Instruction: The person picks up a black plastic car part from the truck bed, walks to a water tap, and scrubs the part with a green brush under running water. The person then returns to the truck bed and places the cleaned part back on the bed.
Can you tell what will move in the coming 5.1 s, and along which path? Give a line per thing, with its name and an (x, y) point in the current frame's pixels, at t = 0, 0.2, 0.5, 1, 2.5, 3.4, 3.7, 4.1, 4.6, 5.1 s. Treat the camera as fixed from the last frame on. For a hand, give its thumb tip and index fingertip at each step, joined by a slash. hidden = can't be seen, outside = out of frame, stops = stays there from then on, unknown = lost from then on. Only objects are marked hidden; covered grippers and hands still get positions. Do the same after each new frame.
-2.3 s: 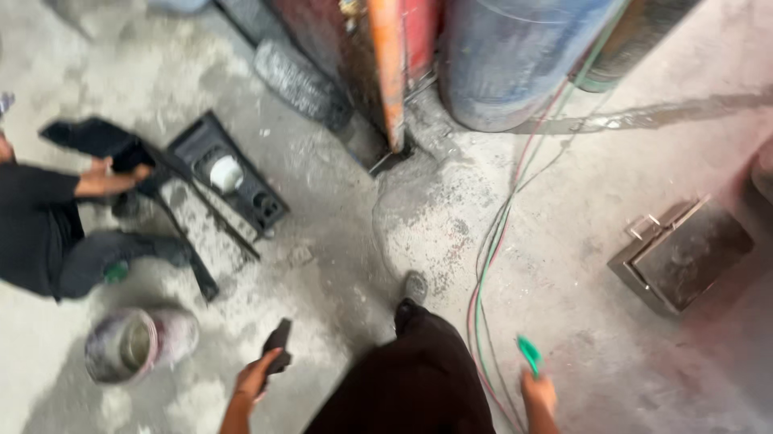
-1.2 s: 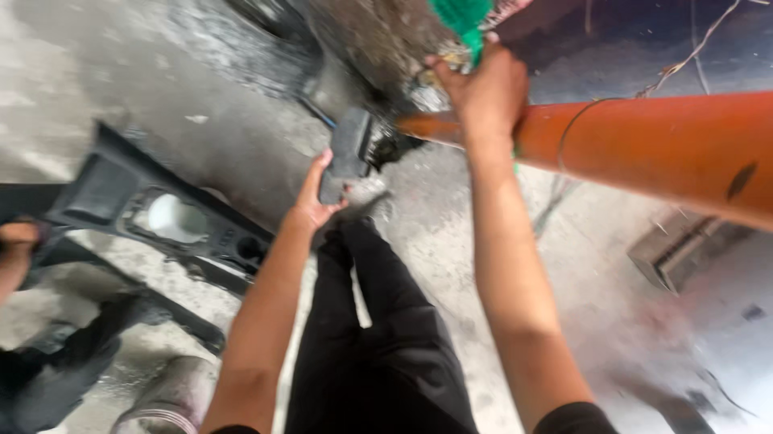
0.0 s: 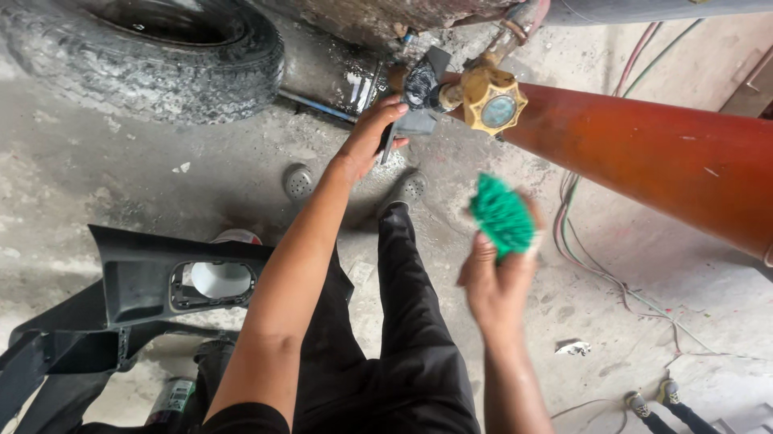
black plastic car part: (411, 102) (410, 101) hidden hidden (340, 118) (334, 133) (339, 129) (347, 117) (348, 95) (351, 93)
green scrub brush: (502, 219) (428, 208) hidden hidden (363, 115) (364, 117) (369, 110) (385, 85) (381, 89) (389, 85)
right hand: (478, 223)/(516, 187) (414, 227)/(420, 209) (361, 163)/(380, 153) (363, 117)/(370, 104) (365, 106)/(382, 92) (370, 109)/(384, 96) (373, 107)/(384, 91) (368, 99)/(387, 97) (366, 100)/(381, 120) (378, 104)/(389, 122)

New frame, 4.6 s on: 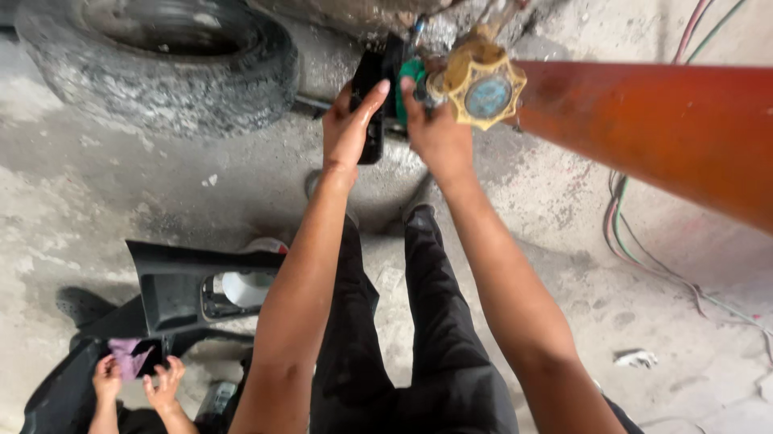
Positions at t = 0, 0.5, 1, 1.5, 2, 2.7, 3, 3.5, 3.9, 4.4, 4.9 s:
black plastic car part: (377, 96) (380, 94) (384, 111) (384, 141) (386, 138) (393, 146) (401, 148) (390, 135) (406, 104) (424, 80) (401, 79)
green scrub brush: (412, 87) (420, 81) (423, 96) (416, 94) (438, 132) (429, 77) (453, 59) (426, 104) (431, 128) (428, 142) (433, 135)
left hand: (379, 88)/(371, 81) (394, 92)/(381, 76) (388, 103)/(367, 89) (383, 129)/(381, 121) (357, 128)/(399, 117) (376, 128)/(400, 132) (375, 133)/(396, 139) (376, 127)/(392, 128) (408, 114)/(407, 106) (405, 76)/(422, 80) (384, 68)/(412, 66)
right hand: (396, 100)/(413, 121) (409, 103)/(422, 122) (410, 98)/(422, 109) (417, 84)/(434, 75) (442, 115)/(439, 116) (428, 112)/(434, 103) (438, 103)/(449, 93) (430, 121)/(445, 106) (431, 136)/(444, 126) (433, 140)/(460, 111) (423, 140)/(442, 129)

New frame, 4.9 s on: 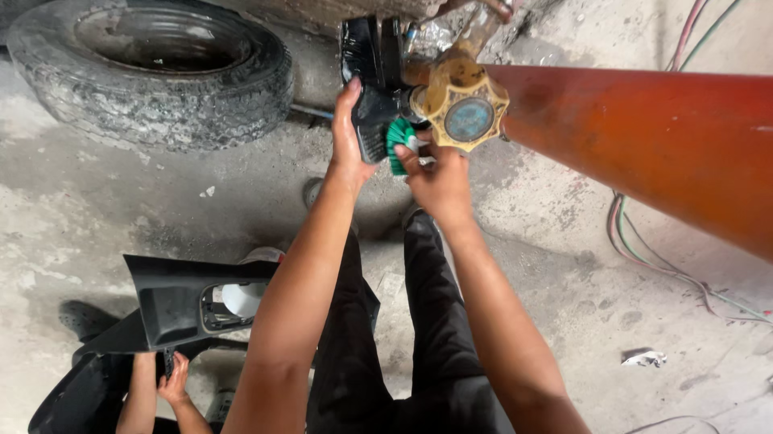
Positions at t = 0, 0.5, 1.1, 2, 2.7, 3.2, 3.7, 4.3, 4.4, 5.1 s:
black plastic car part: (372, 90) (359, 85) (359, 86) (377, 84) (353, 88) (355, 86) (366, 91) (354, 103) (349, 93) (378, 90)
green scrub brush: (403, 145) (409, 107) (407, 103) (403, 134) (392, 132) (386, 131) (407, 112) (400, 116) (388, 119) (408, 119)
left hand: (352, 81)/(384, 77) (320, 81)/(361, 42) (317, 78)/(369, 40) (310, 87)/(333, 66) (311, 91)/(352, 52) (318, 85)/(368, 52) (317, 85)/(374, 58) (311, 94)/(374, 71) (306, 92)/(368, 72) (338, 75)/(355, 54)
right hand: (393, 151)/(413, 139) (404, 128)/(421, 107) (400, 107)/(414, 91) (391, 123)/(402, 116) (394, 129)/(410, 115) (391, 129)/(406, 108) (393, 117)/(404, 101) (391, 120)/(406, 107) (391, 126)/(406, 105) (404, 128)/(428, 113)

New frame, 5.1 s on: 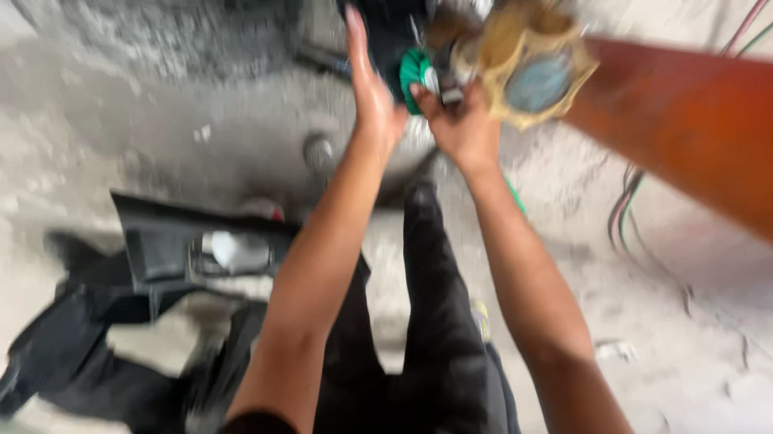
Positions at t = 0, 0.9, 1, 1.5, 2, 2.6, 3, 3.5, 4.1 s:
black plastic car part: (389, 42) (386, 55) (383, 53) (391, 40) (387, 61) (381, 56) (384, 51) (396, 56) (394, 64)
green scrub brush: (419, 82) (422, 61) (417, 53) (423, 40) (416, 64) (414, 67) (407, 71) (448, 95) (423, 82)
left hand: (344, 18)/outside (368, 34)/(386, 38) (366, 36)/(408, 41) (374, 25)/(398, 25) (361, 29)/(415, 44) (352, 28)/(406, 42) (366, 21)/(409, 38) (365, 12)/(419, 27) (354, 34)/(392, 35)
right hand: (413, 92)/(442, 77) (416, 83)/(442, 79) (416, 82)/(440, 80) (411, 71)/(441, 47) (413, 79)/(442, 57) (403, 89)/(421, 54) (403, 92)/(422, 57) (465, 70)/(469, 58) (423, 84)/(448, 57)

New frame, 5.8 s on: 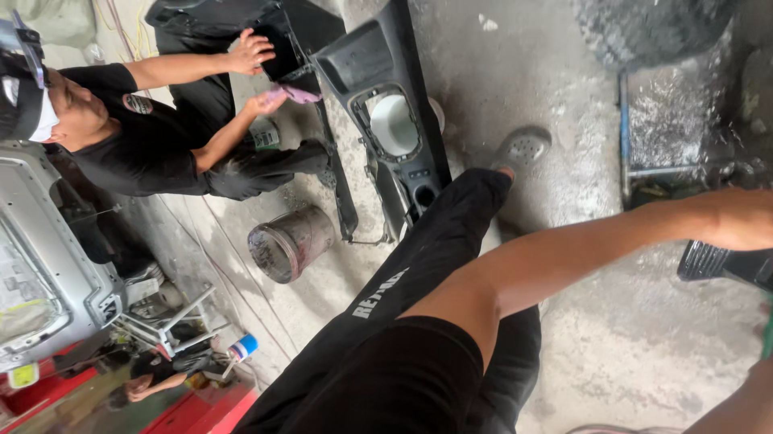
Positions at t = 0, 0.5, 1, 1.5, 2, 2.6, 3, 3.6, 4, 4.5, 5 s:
black plastic car part: hidden (723, 241) outside (751, 273) (727, 273) (762, 284) outside outside outside (767, 220) (690, 241)
green scrub brush: hidden outside (751, 312) (752, 309) (727, 312) (756, 329) (751, 331) (745, 310) (740, 278) (754, 290) outside

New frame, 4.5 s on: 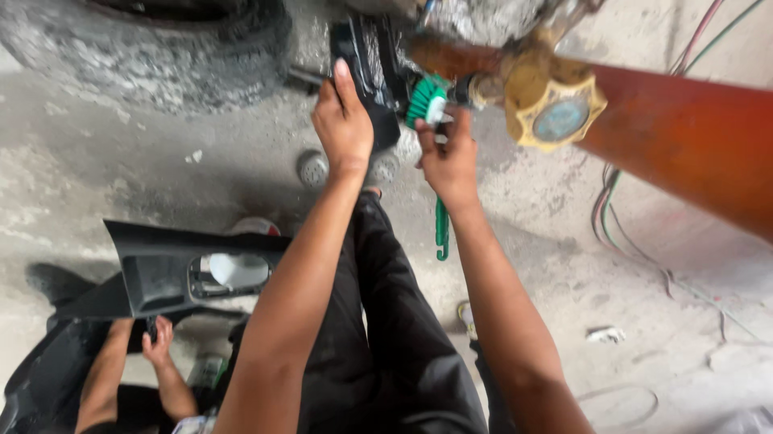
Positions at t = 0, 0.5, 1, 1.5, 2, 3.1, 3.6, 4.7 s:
black plastic car part: (372, 84) (387, 127) (371, 98) (384, 86) (372, 81) (366, 74) (367, 100) (378, 86)
green scrub brush: (429, 111) (426, 72) (406, 99) (416, 91) (423, 110) (399, 126) (420, 135) (431, 164)
left hand: (342, 65)/(351, 97) (348, 80)/(376, 94) (338, 52)/(356, 79) (349, 33)/(364, 68) (320, 47)/(360, 63) (314, 51)/(346, 93) (315, 64)/(347, 82) (350, 73)/(362, 98)
right hand: (418, 130)/(438, 117) (424, 109)/(441, 99) (416, 122)/(429, 97) (421, 122)/(434, 130) (421, 130)/(444, 115) (419, 112)/(407, 117) (423, 107)/(413, 121) (426, 150)/(448, 129)

